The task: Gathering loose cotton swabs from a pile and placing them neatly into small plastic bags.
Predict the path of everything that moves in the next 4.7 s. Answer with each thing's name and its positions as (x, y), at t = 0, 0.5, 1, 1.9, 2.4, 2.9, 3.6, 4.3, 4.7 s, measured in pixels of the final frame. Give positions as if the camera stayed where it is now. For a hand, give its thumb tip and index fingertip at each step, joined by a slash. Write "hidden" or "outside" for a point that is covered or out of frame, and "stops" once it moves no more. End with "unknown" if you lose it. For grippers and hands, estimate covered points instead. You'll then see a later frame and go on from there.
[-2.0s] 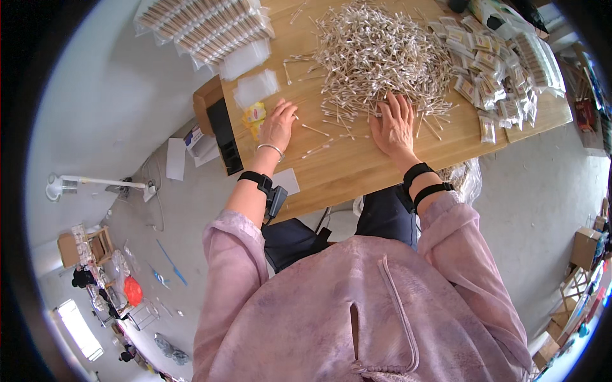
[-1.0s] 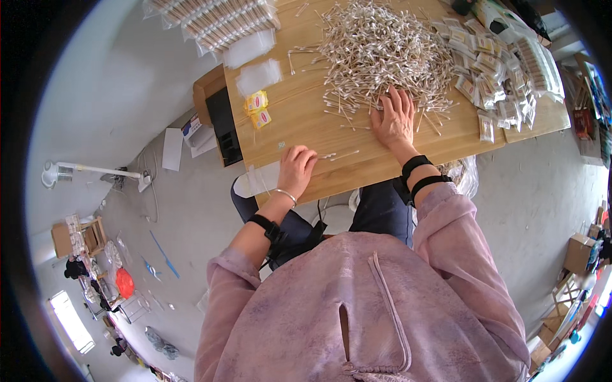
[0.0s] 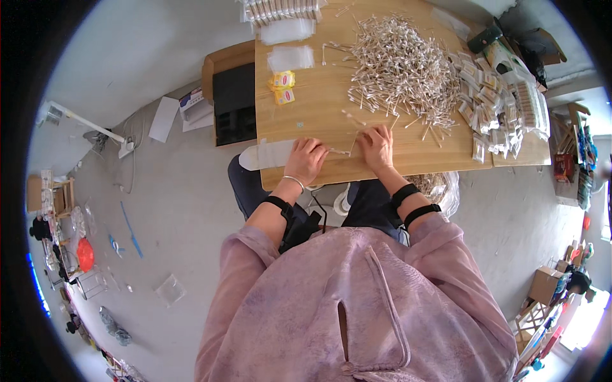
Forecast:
small bunch of cotton swabs: (335, 151) (330, 145) (333, 149) (332, 142) (333, 141) (326, 132) stops
small clear plastic bag: hidden hidden hidden (290, 60) (296, 59) (286, 96) (253, 135) (242, 136) (243, 142)
left hand: (325, 153)/(326, 148) (324, 150)/(319, 131) (326, 153)/(320, 135) (328, 152)/(323, 139) (330, 151)/(324, 138) (274, 116)/(279, 114) (248, 141)/(252, 143) (227, 138)/(241, 144) (229, 139)/(243, 152)
right hand: (357, 139)/(362, 129) (338, 131)/(336, 125) (324, 122)/(323, 118) (306, 57)/(307, 56) (309, 50)/(316, 49) (298, 99)/(299, 106) (253, 142)/(265, 141) (248, 146)/(243, 135) (253, 149)/(251, 146)

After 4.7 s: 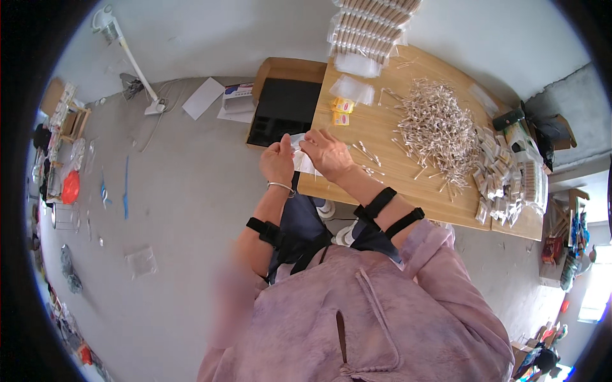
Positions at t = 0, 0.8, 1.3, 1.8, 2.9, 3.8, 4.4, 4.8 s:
small clear plastic bag: (297, 141) (300, 143) (302, 143) (298, 138) (272, 138) (274, 158) (279, 160) (284, 158)
left hand: (285, 134)/(290, 152) (295, 146)/(296, 144) (303, 147)/(299, 147) (292, 146)/(292, 140) (280, 156)/(273, 152) (283, 162)/(283, 162) (297, 166)/(295, 164) (301, 170)/(294, 167)
right hand: (306, 150)/(305, 147) (307, 142)/(312, 141) (310, 143)/(316, 142) (312, 147)/(314, 146) (292, 147)/(295, 145) (296, 151)/(295, 151) (300, 152)/(301, 152) (304, 153)/(305, 150)

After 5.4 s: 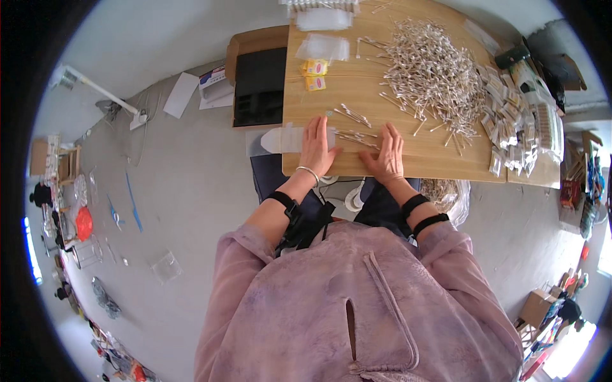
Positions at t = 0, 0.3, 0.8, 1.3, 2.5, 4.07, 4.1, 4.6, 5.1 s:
small bunch of cotton swabs: (355, 129) (353, 130) (358, 133) (348, 133) (348, 136) (344, 139) stops
left hand: (337, 148)/(324, 116) (350, 139)/(341, 101) (359, 145)/(358, 120) (356, 147)/(349, 115) (360, 159)/(357, 121) (332, 125)/(331, 111) stops
right hand: (362, 151)/(384, 125) (365, 147)/(386, 125) (374, 144)/(386, 125) (369, 126)/(380, 110) (381, 133)/(387, 117) (356, 132)/(361, 113) (357, 133)/(362, 113) (357, 132)/(361, 112) (361, 134)/(364, 117)

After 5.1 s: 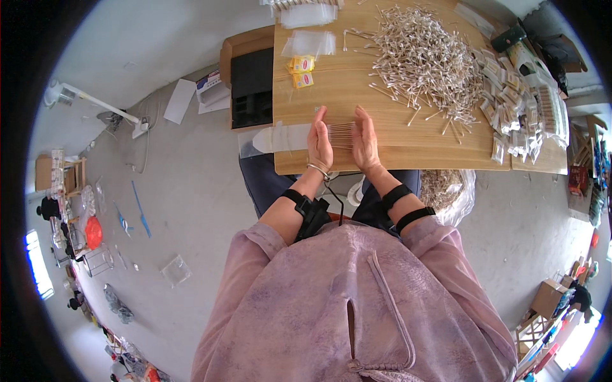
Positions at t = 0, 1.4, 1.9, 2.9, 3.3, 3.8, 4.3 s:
right hand: (352, 128)/(354, 110) (355, 128)/(363, 108) (347, 145)/(356, 112) (341, 148)/(348, 120) (343, 149)/(352, 114) (348, 128)/(349, 108) (333, 153)/(346, 121)

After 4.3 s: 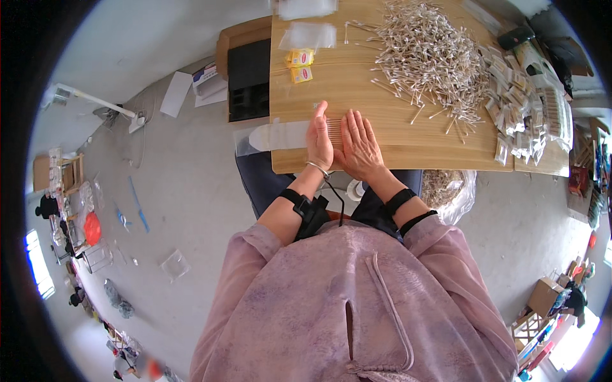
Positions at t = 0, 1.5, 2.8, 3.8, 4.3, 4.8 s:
left hand: (316, 118)/(321, 104) (341, 164)/(333, 140) (346, 156)/(333, 133) (346, 148)/(332, 124) (336, 142)/(329, 120) (331, 140)/(329, 122)

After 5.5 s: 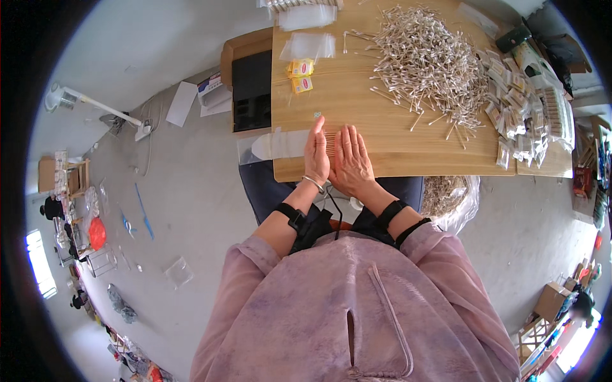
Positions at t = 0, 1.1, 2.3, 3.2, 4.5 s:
small bunch of cotton swabs: (332, 144) (311, 143) (294, 142) (272, 146) (279, 144)
small clear plastic bag: (253, 149) (253, 149) (250, 145) (260, 148) (276, 145)
left hand: (320, 132)/(321, 118) (292, 136)/(302, 118) (273, 152)/(265, 119) (263, 151)/(250, 126) (265, 133)/(269, 140)
right hand: (327, 162)/(340, 132) (305, 162)/(319, 134) (294, 158)/(304, 128) (269, 162)/(280, 129) (282, 160)/(296, 128)

